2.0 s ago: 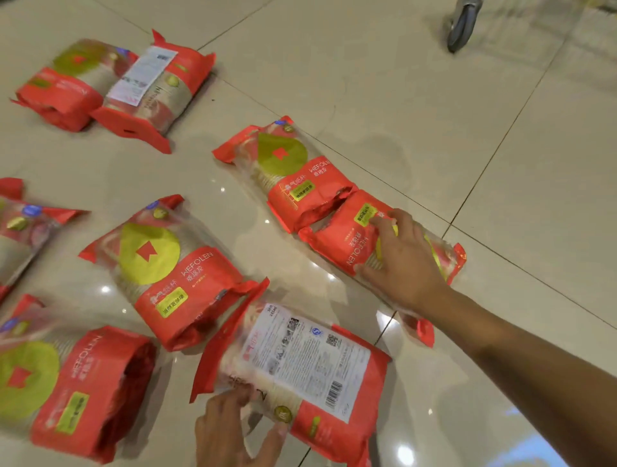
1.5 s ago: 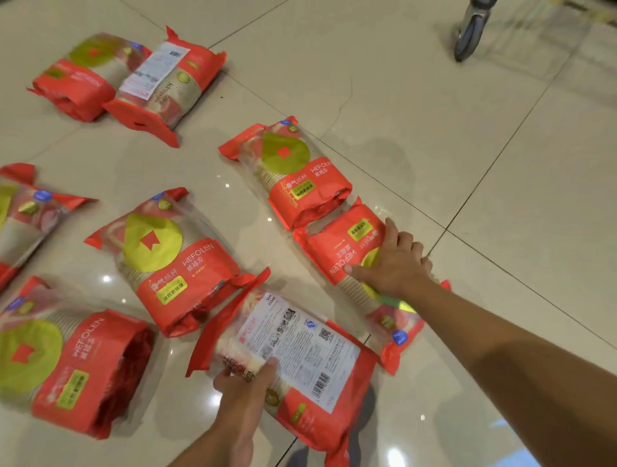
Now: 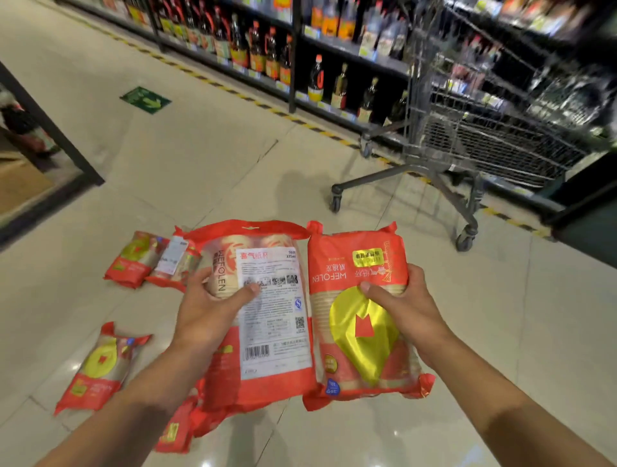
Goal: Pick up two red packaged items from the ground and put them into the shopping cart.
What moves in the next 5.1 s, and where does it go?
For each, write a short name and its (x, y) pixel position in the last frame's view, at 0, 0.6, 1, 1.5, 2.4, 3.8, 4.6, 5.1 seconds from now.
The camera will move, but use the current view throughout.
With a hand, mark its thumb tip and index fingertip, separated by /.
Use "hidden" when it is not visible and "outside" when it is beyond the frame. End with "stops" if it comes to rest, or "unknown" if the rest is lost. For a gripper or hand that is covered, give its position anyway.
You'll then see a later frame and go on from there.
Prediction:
red pack of paper cups: (255, 323) (447, 4) outside outside (457, 136) (459, 147) stops
red pack of paper cups: (362, 313) outside outside (589, 11) (506, 138) (501, 147) stops
left hand: (263, 285)/(230, 269) outside outside outside (467, 120)/(459, 115) outside (206, 75)/(105, 71) (74, 288)/(17, 299)
right hand: (360, 284)/(388, 263) outside outside outside (511, 123)/(517, 134) outside (221, 39)/(158, 6) (112, 249)/(84, 225)

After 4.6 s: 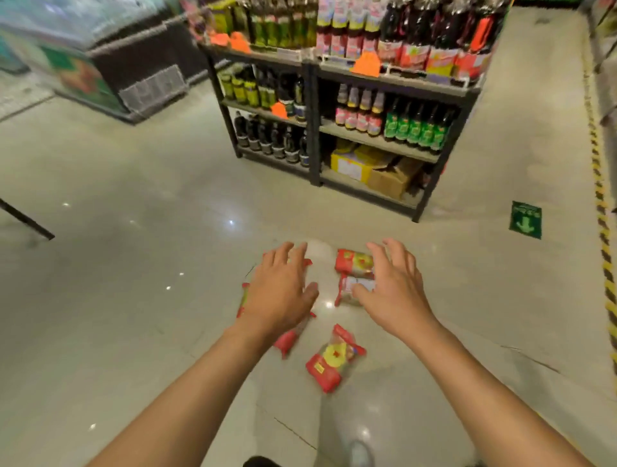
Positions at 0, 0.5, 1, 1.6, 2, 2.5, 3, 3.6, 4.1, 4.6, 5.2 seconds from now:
red pack of paper cups: (292, 334) (292, 334) (292, 334) (292, 334) (291, 333) (291, 337) (298, 303) (337, 234) outside hidden outside
red pack of paper cups: (335, 358) (335, 358) (335, 358) (335, 358) (321, 353) (319, 354) (329, 325) (380, 285) outside hidden hidden
left hand: (316, 282)/(300, 241) (268, 253)/(267, 235) (285, 321)/(287, 309) (290, 318)/(290, 310) (293, 322)/(288, 307) (295, 327)/(292, 315) (302, 293)/(298, 277) (348, 215)/(356, 173) outside unknown
right hand: (354, 283)/(368, 244) (291, 260)/(305, 243) (309, 335)/(319, 325) (322, 350)/(334, 342) (319, 342)/(338, 334) (319, 343)/(334, 341) (329, 309)/(346, 306) (396, 254)/(463, 251) unknown

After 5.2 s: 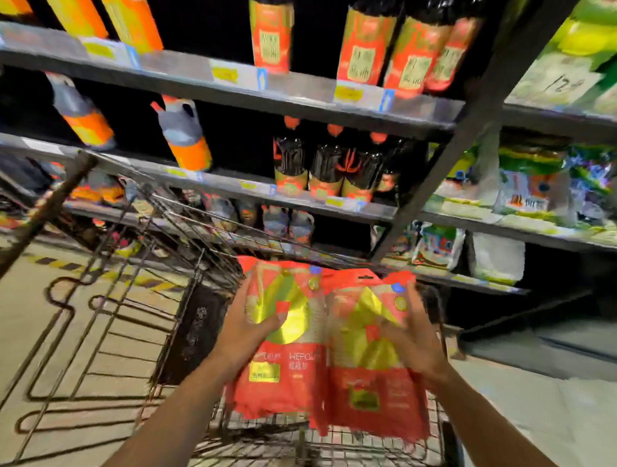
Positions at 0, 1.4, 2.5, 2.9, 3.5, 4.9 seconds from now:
red pack of paper cups: (281, 339) (292, 350) hidden hidden hidden hidden
red pack of paper cups: (373, 354) (356, 360) stops
left hand: (290, 314)/(259, 271) (276, 324)/(262, 309) unknown
right hand: (371, 319)/(402, 279) (334, 323)/(342, 315) unknown

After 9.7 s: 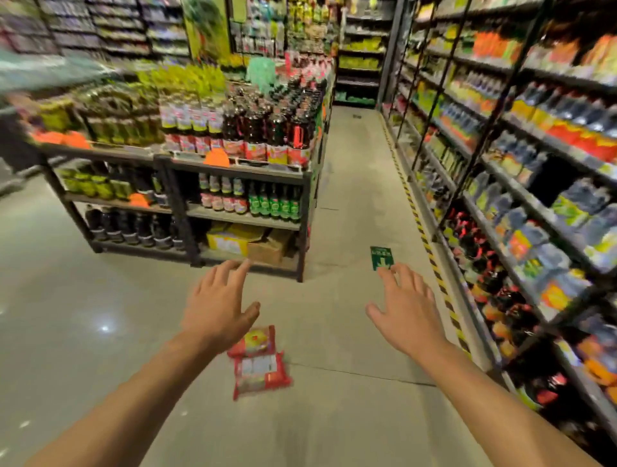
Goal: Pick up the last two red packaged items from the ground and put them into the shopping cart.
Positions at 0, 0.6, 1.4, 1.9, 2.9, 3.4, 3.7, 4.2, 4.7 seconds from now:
red pack of paper cups: (253, 342) (253, 342) (253, 342) (253, 342) (247, 342) (252, 335) (263, 299) (293, 223) (388, 328)
red pack of paper cups: (260, 375) (260, 375) (260, 375) (260, 375) (257, 371) (261, 365) (270, 332) (295, 267) (400, 457)
left hand: (260, 301)/(247, 258) (186, 262)/(172, 245) (255, 215)/(259, 203) (261, 278)/(271, 272) (254, 341)/(266, 330) (260, 332)/(271, 321) (272, 296)/(284, 283) (310, 219)/(330, 207) (427, 324)/(462, 300)
right hand: (366, 300)/(380, 266) (243, 248)/(250, 232) (274, 221)/(290, 217) (266, 299)/(281, 301) (258, 363)/(276, 371) (264, 358)/(285, 363) (274, 327)/(298, 331) (303, 253)/(339, 264) (423, 429)/outside

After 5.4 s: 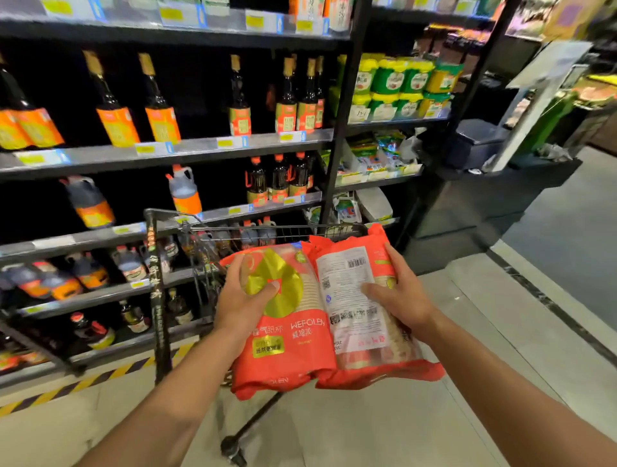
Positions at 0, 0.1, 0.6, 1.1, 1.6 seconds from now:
red pack of paper cups: (280, 318) (296, 297) (318, 249) (319, 282) (321, 282)
red pack of paper cups: (364, 308) (371, 286) (360, 229) (354, 260) (355, 260)
left hand: (276, 280)/(246, 250) (292, 262)/(263, 237) (309, 228)/(280, 218) (315, 266)/(294, 264) (313, 267)/(291, 264)
right hand: (364, 290)/(385, 245) (369, 269)/(387, 230) (354, 222)/(358, 197) (351, 254)/(347, 237) (351, 251)/(353, 235)

